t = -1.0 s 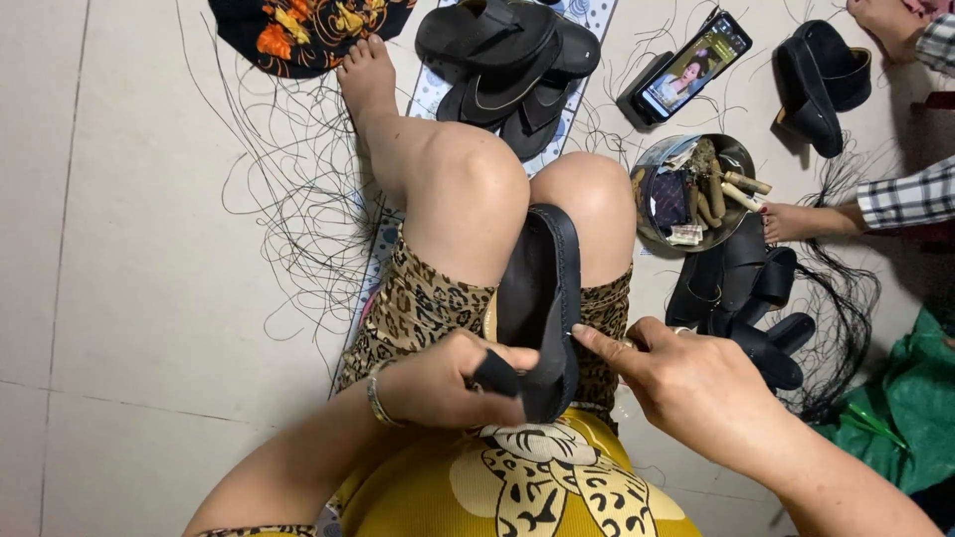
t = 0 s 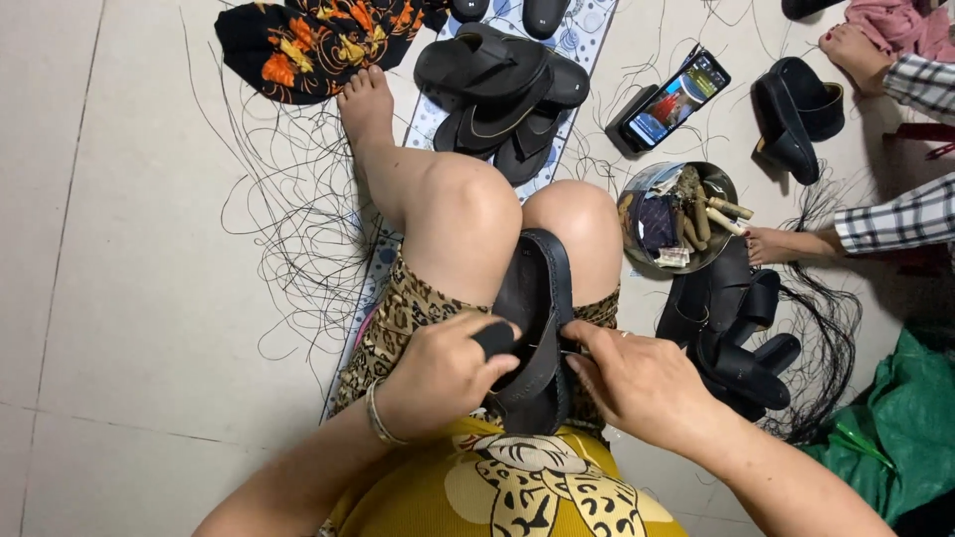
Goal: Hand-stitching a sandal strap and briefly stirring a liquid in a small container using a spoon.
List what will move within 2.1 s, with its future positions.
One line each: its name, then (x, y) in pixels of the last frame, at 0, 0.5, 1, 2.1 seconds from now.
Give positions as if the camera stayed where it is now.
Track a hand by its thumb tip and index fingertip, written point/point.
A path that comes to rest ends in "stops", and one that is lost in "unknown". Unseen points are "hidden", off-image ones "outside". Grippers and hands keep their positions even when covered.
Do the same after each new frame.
needle with black thread: (566, 349) (565, 352) (686, 372) hidden
left hand: (509, 360)/(509, 341) (504, 346)/(522, 339) (513, 339)/(511, 340) (466, 420)/(476, 430)
right hand: (577, 361)/(576, 328) (574, 358)/(576, 330) (714, 389)/(689, 343) (880, 324)/(869, 328)

